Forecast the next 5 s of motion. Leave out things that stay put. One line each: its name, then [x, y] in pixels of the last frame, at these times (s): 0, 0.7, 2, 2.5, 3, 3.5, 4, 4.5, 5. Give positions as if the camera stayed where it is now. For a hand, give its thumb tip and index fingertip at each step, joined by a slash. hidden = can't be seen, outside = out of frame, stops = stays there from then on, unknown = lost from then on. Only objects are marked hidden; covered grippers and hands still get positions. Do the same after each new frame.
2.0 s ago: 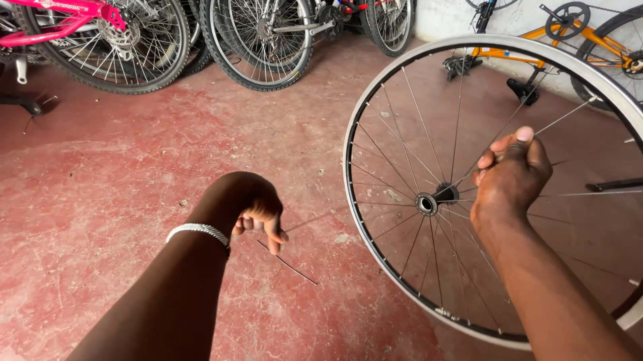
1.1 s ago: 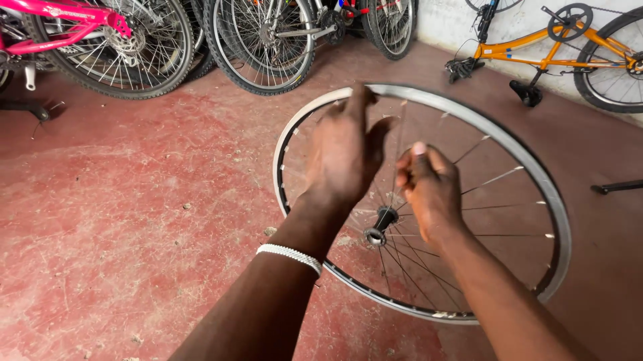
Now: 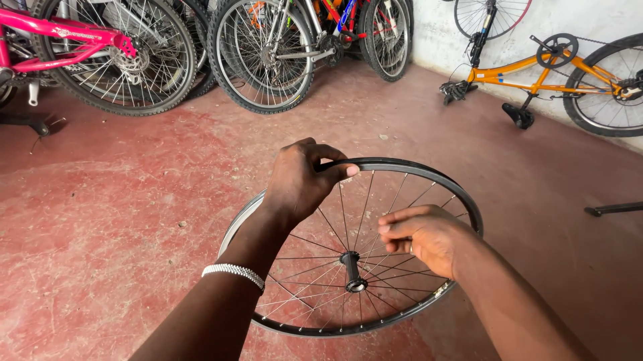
bicycle wheel without tire: [352, 253] [357, 259] [359, 260] [358, 261] [359, 263] [364, 262] [363, 267] stops
round metal spoke wrench: hidden [376, 222] [364, 219] [364, 213] [365, 199] [369, 195] [363, 200] [371, 205] [374, 209]
left hand: [353, 170]/[348, 163] [362, 182]/[367, 171] [365, 184]/[374, 173] [365, 184]/[374, 173] [373, 183]/[378, 176] [374, 179]/[357, 189] [369, 183]/[358, 188] [383, 189]/[362, 198] [381, 190]/[360, 208]
right hand: [384, 230]/[381, 226] [378, 219]/[369, 209] [374, 223]/[358, 212] [370, 229]/[358, 207] [370, 201]/[371, 183] [373, 194]/[371, 184] [375, 196]/[361, 190] [381, 195]/[375, 202] [365, 207]/[371, 201]

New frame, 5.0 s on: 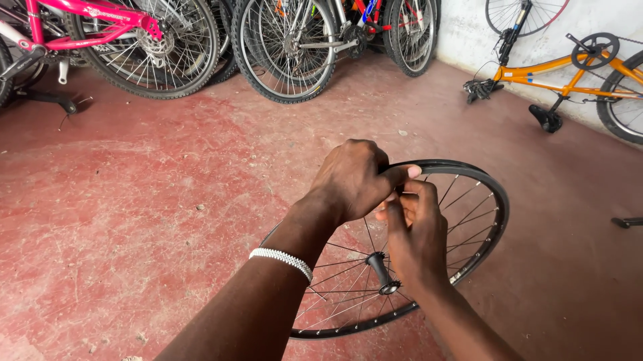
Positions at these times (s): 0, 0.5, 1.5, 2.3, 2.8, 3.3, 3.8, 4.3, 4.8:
round metal spoke wrench: [396, 196] [391, 194] [381, 190] [388, 191] [394, 189] [389, 199] [387, 201] [393, 206] hidden
left hand: [407, 175]/[383, 193] [411, 179]/[387, 192] [401, 164]/[371, 172] [404, 169]/[371, 179] [406, 167]/[375, 179] [400, 177]/[377, 177] [413, 181]/[382, 180] [418, 182]/[387, 187] [416, 179]/[385, 181]
right hand: [388, 193]/[394, 187] [381, 202]/[401, 195] [391, 191]/[372, 198] [373, 202]/[399, 183] [390, 200]/[387, 190] [396, 191]/[378, 194] [397, 192]/[387, 199] [399, 191]/[391, 195] [401, 190]/[398, 198]

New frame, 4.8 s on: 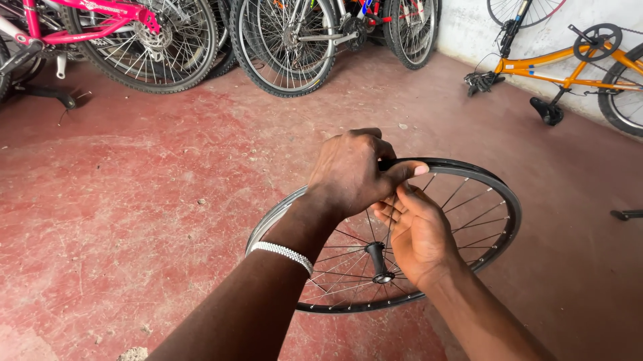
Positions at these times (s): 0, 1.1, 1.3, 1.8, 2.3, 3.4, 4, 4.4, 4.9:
bicycle wheel without tire: [381, 244] [384, 242] [383, 243] [387, 246] [384, 245] [385, 245] [388, 246] [384, 248] [392, 251]
left hand: [418, 171]/[388, 173] [409, 177]/[398, 167] [410, 180]/[400, 168] [403, 185]/[387, 176] [401, 183]/[387, 176] [419, 170]/[383, 180] [418, 176]/[382, 183] [429, 186]/[391, 185] [432, 186]/[398, 183]
right hand: [403, 182]/[400, 190] [406, 188]/[389, 199] [413, 186]/[392, 195] [412, 196]/[398, 198] [393, 202]/[406, 199] [409, 181]/[392, 189] [393, 193]/[408, 182] [396, 202]/[412, 217] [398, 204]/[408, 223]

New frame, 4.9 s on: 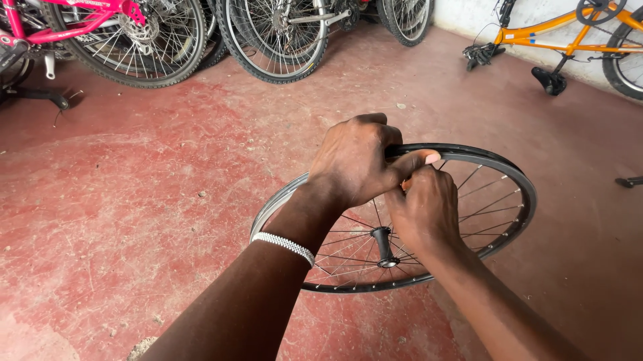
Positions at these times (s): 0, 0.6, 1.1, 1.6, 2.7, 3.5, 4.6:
left hand: [425, 159]/[391, 159] [416, 156]/[400, 157] [416, 157]/[393, 155] [413, 160]/[391, 159] [407, 169]/[383, 161] [410, 167]/[387, 163] [415, 164]/[382, 165]
right hand: [392, 180]/[403, 199] [388, 173]/[409, 169] [389, 166]/[398, 173] [397, 178]/[385, 172] [403, 172]/[394, 180] [397, 180]/[385, 198] [400, 160]/[396, 168]

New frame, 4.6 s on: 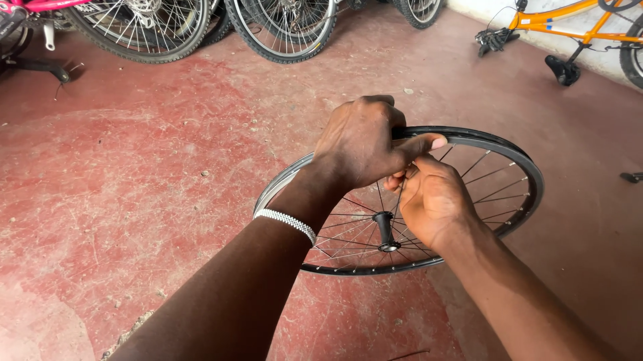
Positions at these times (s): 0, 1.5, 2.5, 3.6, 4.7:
left hand: [430, 146]/[395, 148] [395, 150]/[382, 137] [425, 144]/[398, 144] [433, 148]/[395, 150] [412, 154]/[404, 143]
right hand: [413, 144]/[408, 153] [389, 155]/[388, 154] [382, 167]/[393, 154] [380, 168]/[392, 148] [406, 163]/[391, 162]

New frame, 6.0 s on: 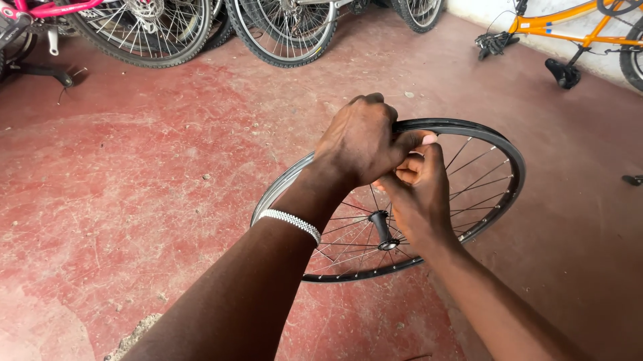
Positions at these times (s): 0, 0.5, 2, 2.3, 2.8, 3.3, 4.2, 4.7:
left hand: [418, 145]/[386, 146] [418, 143]/[392, 129] [414, 132]/[392, 122] [410, 143]/[395, 131] [408, 142]/[385, 146] [408, 141]/[393, 136] [408, 132]/[387, 117] [419, 139]/[409, 134]
right hand: [373, 167]/[401, 145] [409, 149]/[410, 141] [404, 144]/[404, 139] [411, 146]/[399, 150] [373, 170]/[392, 146] [405, 153]/[406, 146] [393, 155]/[382, 149] [417, 146]/[405, 145]

